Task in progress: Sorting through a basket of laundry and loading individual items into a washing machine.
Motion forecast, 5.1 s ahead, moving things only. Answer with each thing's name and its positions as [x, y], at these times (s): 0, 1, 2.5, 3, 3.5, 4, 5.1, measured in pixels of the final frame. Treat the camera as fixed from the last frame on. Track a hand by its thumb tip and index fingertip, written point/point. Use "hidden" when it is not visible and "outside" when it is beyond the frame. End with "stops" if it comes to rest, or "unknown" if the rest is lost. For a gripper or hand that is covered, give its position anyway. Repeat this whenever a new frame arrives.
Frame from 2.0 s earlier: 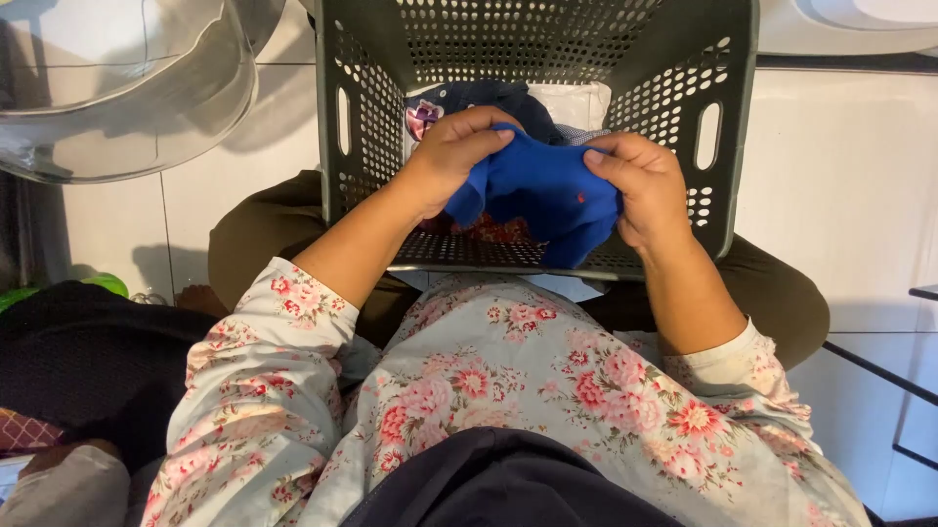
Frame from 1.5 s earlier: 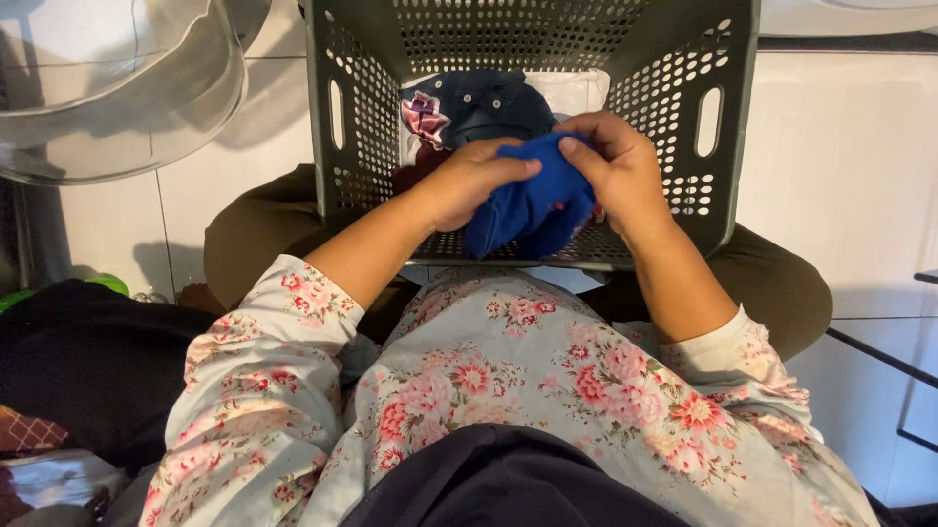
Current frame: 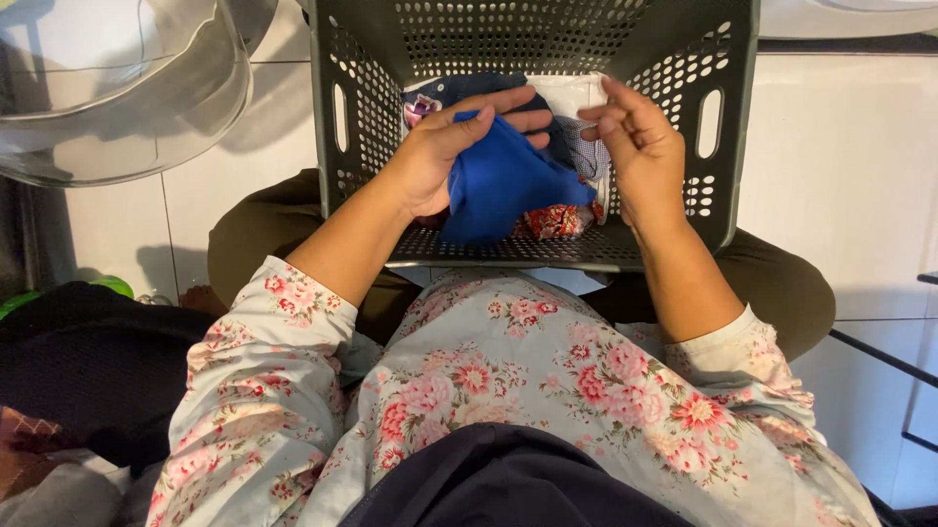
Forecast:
blue shirt with tiger print: [501, 179] [556, 151] [524, 167] [535, 157] [532, 165] [550, 168] [545, 165]
left hand: [487, 114]/[525, 95] [494, 168]/[502, 115] [513, 175]/[517, 160] [509, 140]/[509, 137] [517, 153]/[523, 150] [533, 166]/[535, 146] [529, 173]/[531, 168]
right hand: [603, 122]/[602, 83] [607, 128]/[607, 121] [554, 161]/[553, 144] [588, 132]/[588, 131] [552, 185]/[546, 166] [550, 187]/[544, 186] [540, 172]/[546, 175]

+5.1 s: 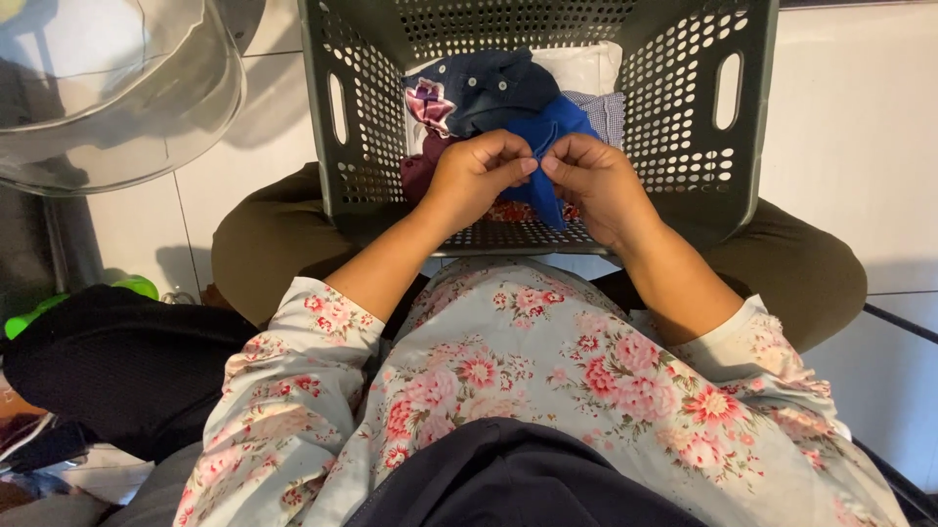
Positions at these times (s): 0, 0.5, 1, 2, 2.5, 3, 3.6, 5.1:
blue shirt with tiger print: [545, 155] [542, 156] [544, 146] [537, 152] [579, 124] [520, 178] [525, 161] [541, 180]
left hand: [529, 164]/[531, 158] [527, 155]/[526, 152] [495, 118]/[503, 120] [501, 139]/[507, 109] [504, 145]/[510, 141] [525, 148]/[524, 136] [527, 163]/[528, 98] [520, 155]/[521, 157]
right hand: [541, 162]/[547, 165] [549, 152]/[551, 155] [595, 125]/[587, 118] [565, 151]/[557, 144] [684, 86]/[681, 67] [537, 162]/[539, 152] [516, 194]/[513, 172] [572, 140]/[569, 143]

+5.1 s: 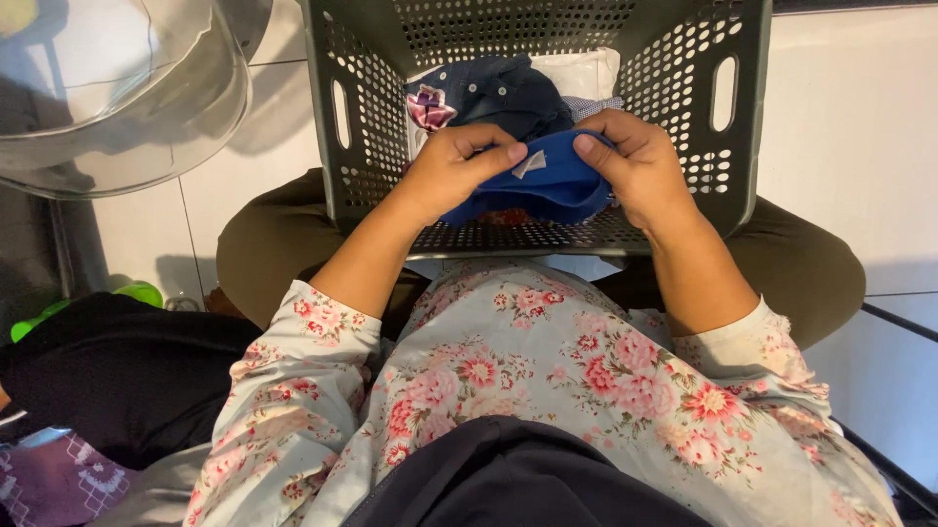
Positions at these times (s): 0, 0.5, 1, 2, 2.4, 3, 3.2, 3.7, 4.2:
blue shirt with tiger print: [542, 179] [545, 178] [532, 182] [528, 183] [526, 183] [525, 183] [525, 183] [521, 163] [538, 186]
left hand: [521, 154]/[522, 156] [512, 169]/[519, 151] [514, 156]/[521, 155] [526, 183]/[530, 153] [527, 181]/[530, 154] [531, 162]/[532, 141] [535, 180]/[533, 151] [493, 130]/[495, 122] [533, 187]/[523, 168]
right hand: [573, 138]/[570, 142] [569, 148]/[566, 151] [543, 182]/[547, 171] [545, 179]/[550, 172] [535, 184]/[540, 170] [537, 185]/[542, 163] [539, 184]/[544, 162] [579, 144]/[572, 137] [552, 165]/[546, 153]

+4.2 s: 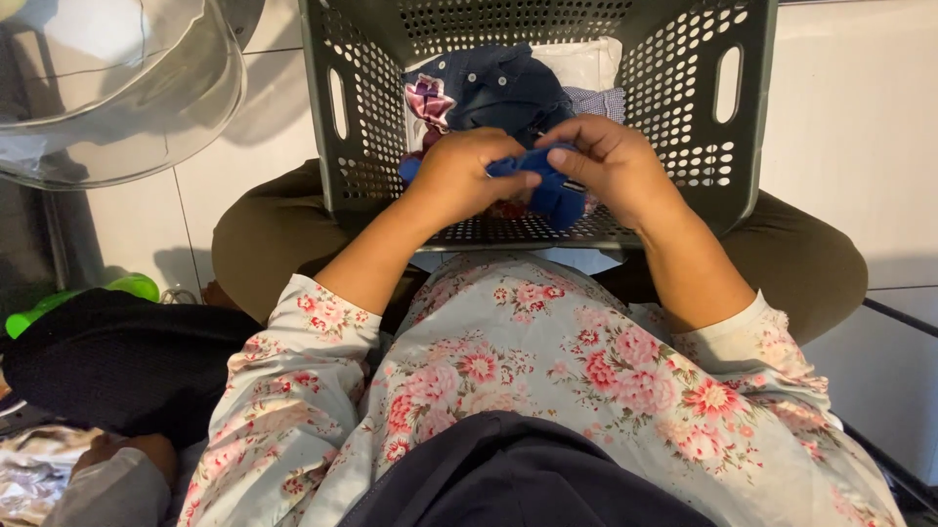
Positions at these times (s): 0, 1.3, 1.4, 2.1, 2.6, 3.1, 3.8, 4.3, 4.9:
blue shirt with tiger print: [536, 181] [527, 164] [518, 160] [517, 170] [537, 166] [523, 155] [521, 149] [520, 154] [517, 137]
left hand: [531, 182]/[522, 164] [524, 190]/[532, 168] [509, 180]/[517, 158] [485, 135]/[501, 115] [530, 173]/[514, 197] [501, 141]/[507, 120] [526, 167]/[517, 131] [512, 131]/[508, 112] [520, 141]/[500, 104]
right hand: [550, 161]/[545, 148] [589, 124]/[583, 103] [593, 113]/[598, 87] [565, 142]/[566, 136] [545, 166]/[538, 163] [550, 139]/[541, 126] [542, 175]/[558, 153] [540, 167]/[558, 157] [535, 175]/[541, 174]

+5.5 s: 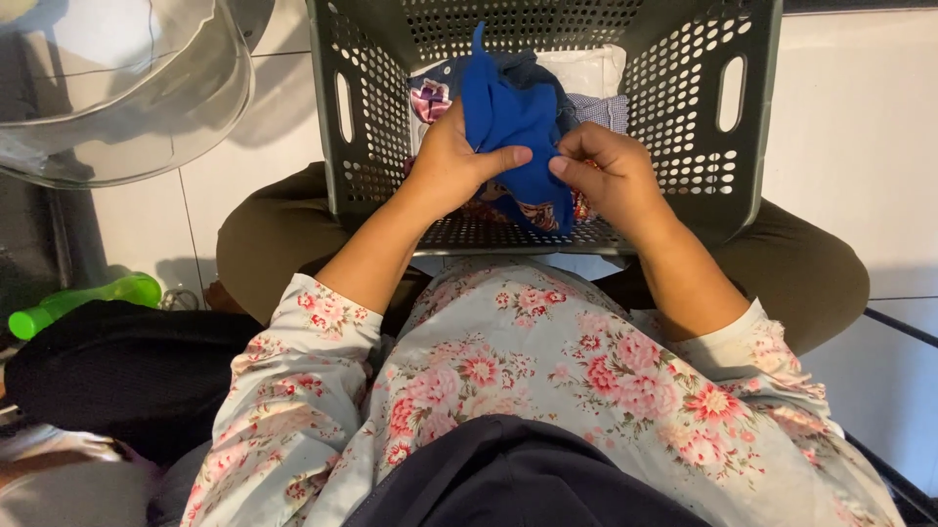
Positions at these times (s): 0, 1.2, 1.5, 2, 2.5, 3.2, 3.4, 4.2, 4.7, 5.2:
blue shirt with tiger print: [522, 143] [545, 143] [536, 148] [546, 139] [569, 138] [525, 180] [540, 164] [529, 173] [574, 141] [585, 152]
left hand: [522, 159]/[507, 106] [501, 146]/[513, 115] [495, 132]/[506, 124] [495, 116]/[504, 107] [523, 173]/[520, 154] [528, 171]/[523, 142] [515, 162]/[508, 139] [519, 196]/[527, 160] [514, 146]/[515, 140] [500, 211]/[516, 184]
right hand: [558, 166]/[562, 165] [622, 122]/[610, 119] [585, 152]/[584, 129] [618, 113]/[617, 107] [642, 100]/[633, 90] [539, 175]/[543, 152] [573, 128]/[572, 133] [589, 143]/[582, 131] [686, 74]/[683, 72] [662, 88]/[657, 91]

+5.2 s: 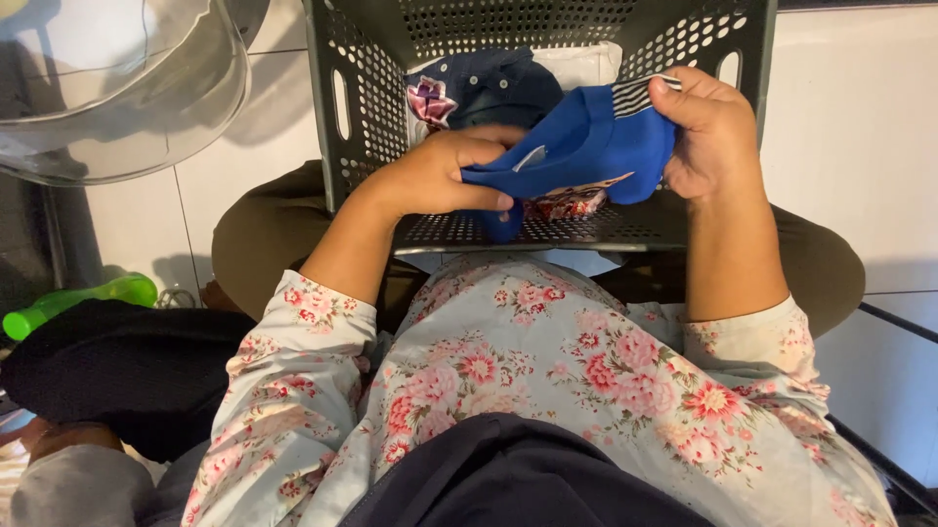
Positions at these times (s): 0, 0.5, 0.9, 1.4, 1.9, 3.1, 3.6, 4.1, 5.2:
blue shirt with tiger print: [583, 149] [503, 160] [566, 145] [545, 138] [571, 149] [523, 144] [514, 159] [497, 149] [514, 147]
left hand: [498, 210]/[514, 181] [480, 121]/[495, 87] [542, 167]/[510, 99] [473, 103]/[480, 91] [554, 193]/[525, 109] [517, 126]/[495, 84] [516, 113]/[501, 130] [491, 96]/[504, 118] [506, 136]/[503, 114]
right hand: [661, 85]/[655, 88] [553, 171]/[554, 173] [608, 116]/[596, 111] [647, 87]/[629, 81] [631, 97]/[615, 101] [570, 131]/[573, 131] [568, 130]/[573, 135] [545, 153]/[537, 145] [565, 140]/[552, 114]

